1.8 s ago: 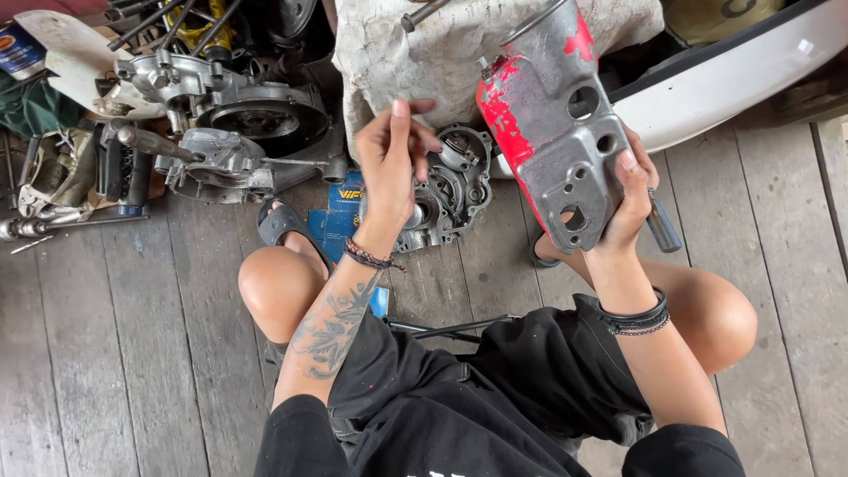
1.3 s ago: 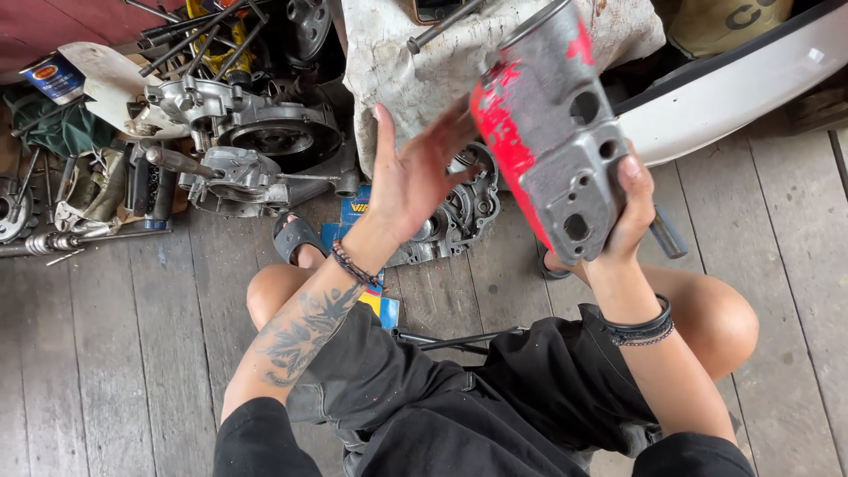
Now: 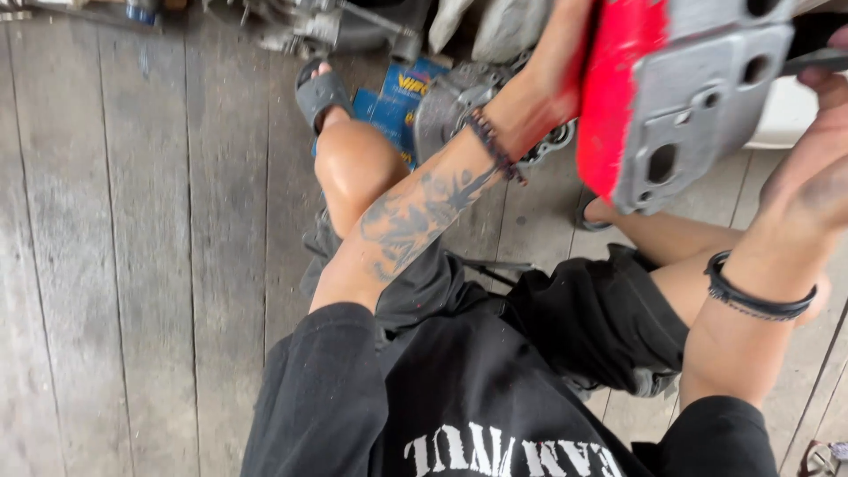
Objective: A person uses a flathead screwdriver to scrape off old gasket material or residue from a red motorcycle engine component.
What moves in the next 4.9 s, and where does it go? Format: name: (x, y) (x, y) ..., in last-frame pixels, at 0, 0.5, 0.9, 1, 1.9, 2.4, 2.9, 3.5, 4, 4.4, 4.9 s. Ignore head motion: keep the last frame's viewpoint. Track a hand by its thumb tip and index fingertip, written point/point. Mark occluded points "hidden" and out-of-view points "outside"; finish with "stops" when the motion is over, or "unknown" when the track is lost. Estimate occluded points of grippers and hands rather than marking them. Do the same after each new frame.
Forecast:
red and grey metal housing: (676, 80) (656, 150) (639, 150) (644, 132) (732, 71) (732, 46) (726, 50) (717, 51) (723, 48) (716, 46) (692, 54)
flathead screwdriver: hidden hidden hidden outside (762, 229) (750, 226) (761, 218) (789, 201) (788, 208) (801, 192) (776, 184)
left hand: outside/(567, 24) (512, 91)/(539, 105) (563, 91)/(590, 107) (598, 44)/(628, 63) (698, 57)/outside (716, 46)/outside (720, 40)/outside (711, 38)/outside (709, 56)/outside (719, 27)/outside (693, 40)/outside

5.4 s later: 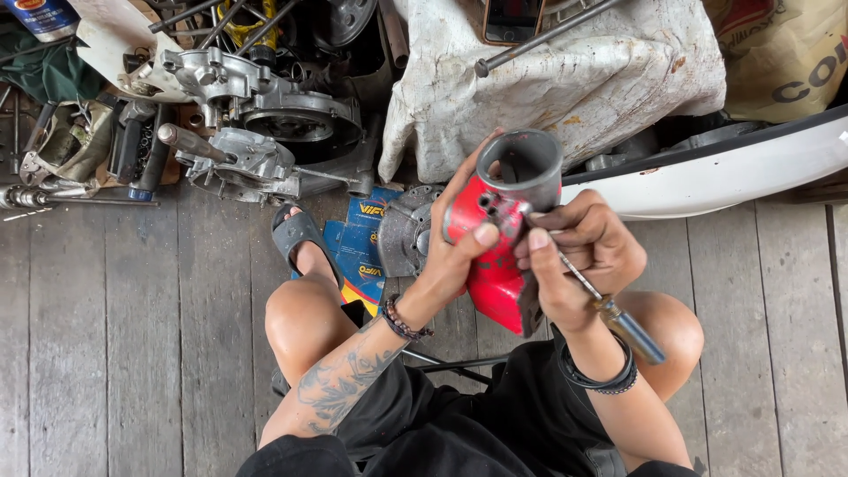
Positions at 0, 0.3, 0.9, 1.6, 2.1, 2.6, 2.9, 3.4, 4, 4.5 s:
red and grey metal housing: (504, 228) (498, 221) (487, 190) (492, 210) (494, 219) (520, 235) (521, 243) stops
flathead screwdriver: (603, 302) (588, 325) (589, 343) (627, 349) (642, 313) (712, 312) (710, 335) (679, 316) (712, 320) (695, 309)
left hand: (495, 231)/(495, 133) (497, 232)/(481, 124) (503, 262)/(449, 123) (492, 264)/(462, 132) (480, 256)/(474, 133) (505, 273)/(511, 152) (503, 275)/(526, 159) (513, 266)/(525, 159) (501, 268)/(530, 160) (507, 254)/(522, 155)
right hand: (535, 232)/(552, 251) (523, 248)/(545, 268) (519, 278)/(532, 277) (569, 276)/(589, 270) (584, 276)/(571, 254) (642, 289)/(590, 265) (637, 304)/(591, 277) (597, 277)/(566, 259) (634, 289)/(593, 274) (608, 266)/(578, 252)

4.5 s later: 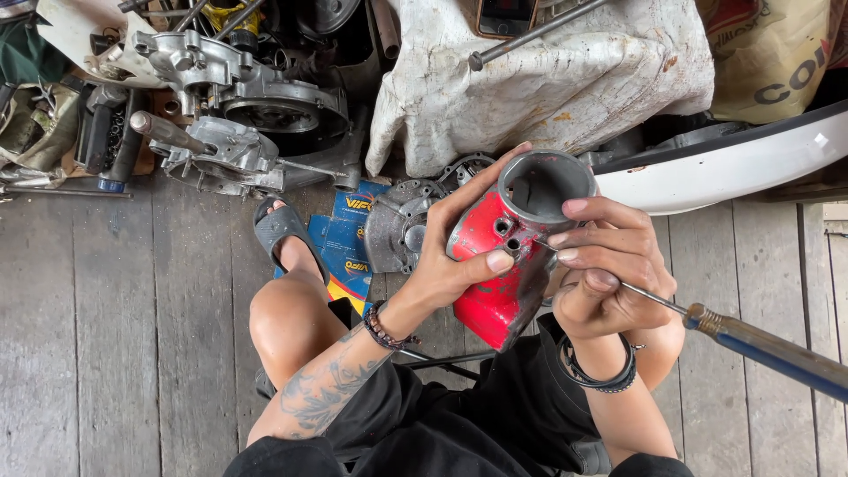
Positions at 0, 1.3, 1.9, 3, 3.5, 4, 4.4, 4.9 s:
red and grey metal housing: (514, 246) (510, 254) (496, 252) (493, 248) (493, 244) (491, 244) (491, 231) (483, 227)
flathead screwdriver: (696, 317) (700, 322) (629, 340) (551, 328) (560, 333) (570, 337) (559, 310) (547, 335)
left hand: (508, 259)/(521, 155) (506, 266)/(528, 156) (481, 232)/(512, 138) (474, 228)/(503, 129) (485, 235)/(493, 131) (477, 244)/(492, 133) (487, 241)/(478, 132) (475, 235)/(469, 130)
right hand: (609, 272)/(576, 255) (610, 290)/(569, 261) (570, 296)/(538, 260) (519, 275)/(530, 275) (525, 263)/(536, 282) (526, 277)/(536, 287) (531, 253)/(539, 270) (508, 271)/(526, 296)

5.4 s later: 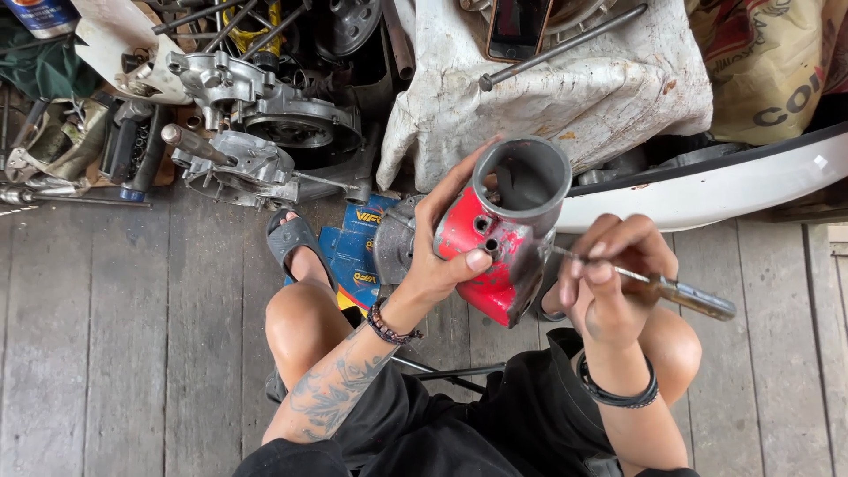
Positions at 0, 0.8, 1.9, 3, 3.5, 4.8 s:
red and grey metal housing: (504, 232) (496, 219) (484, 212) stops
flathead screwdriver: (653, 282) (573, 345) (578, 344) (582, 330) stops
left hand: (487, 257)/(491, 136) (497, 271)/(451, 148) (504, 281)/(443, 153) (509, 279)/(443, 152) (514, 279)/(455, 155) (509, 265)/(454, 146)
right hand: (595, 263)/(598, 257) (522, 293)/(546, 299) (526, 288)/(544, 310) (533, 274)/(554, 296) (541, 262)/(558, 282) (534, 267)/(551, 288)

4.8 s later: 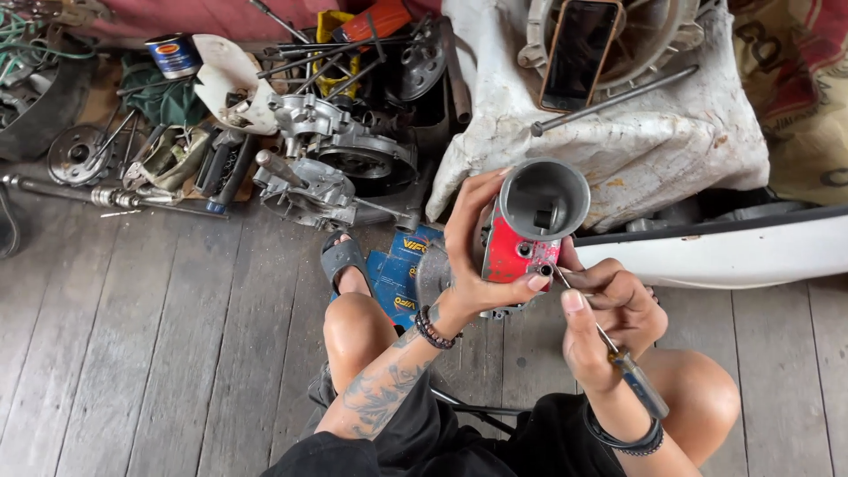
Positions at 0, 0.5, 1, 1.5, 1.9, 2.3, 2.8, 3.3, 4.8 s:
red and grey metal housing: (533, 232) (536, 227) (530, 234) (525, 237) (521, 229) (542, 252) (566, 281) (577, 266) (570, 253)
flathead screwdriver: (615, 354) (616, 349) (615, 356) (606, 358) (592, 353) (642, 350) (653, 368) (738, 351) (667, 369)
left hand: (548, 282)/(506, 176) (542, 281)/(509, 176) (535, 278)/(503, 173) (531, 288)/(498, 178) (523, 270)/(493, 173) (525, 266)/(528, 178) (532, 252)/(570, 216) (554, 258)/(585, 211) (551, 252)/(564, 201)
right hand: (573, 293)/(589, 316) (569, 290)/(583, 316) (567, 293)/(585, 319) (563, 300)/(585, 325) (538, 298)/(559, 323) (586, 286)/(607, 303) (605, 301)/(629, 304) (657, 326)/(652, 313) (612, 316)/(619, 308)

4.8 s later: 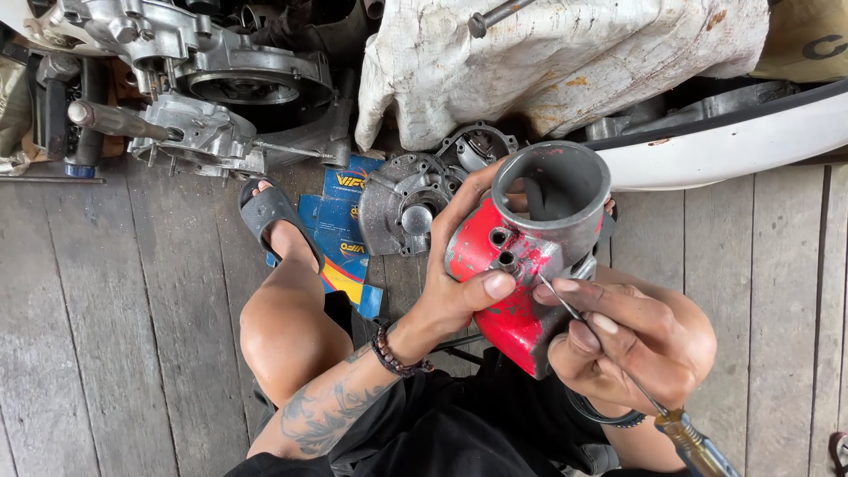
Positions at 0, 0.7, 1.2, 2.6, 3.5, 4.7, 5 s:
flathead screwdriver: (660, 411) (704, 376) (693, 389) (689, 391) (694, 303) (708, 353) (688, 386)
left hand: (505, 276)/(517, 165) (498, 287)/(519, 168) (504, 285)/(519, 170) (503, 288)/(518, 172) (496, 275)/(517, 170) (503, 295)/(520, 173) (493, 287)/(511, 166)
right hand: (588, 333)/(596, 318) (614, 311)/(638, 323) (613, 313)/(647, 337) (606, 322)/(641, 338) (593, 289)/(610, 289) (622, 300)/(643, 308) (606, 319)/(622, 325)

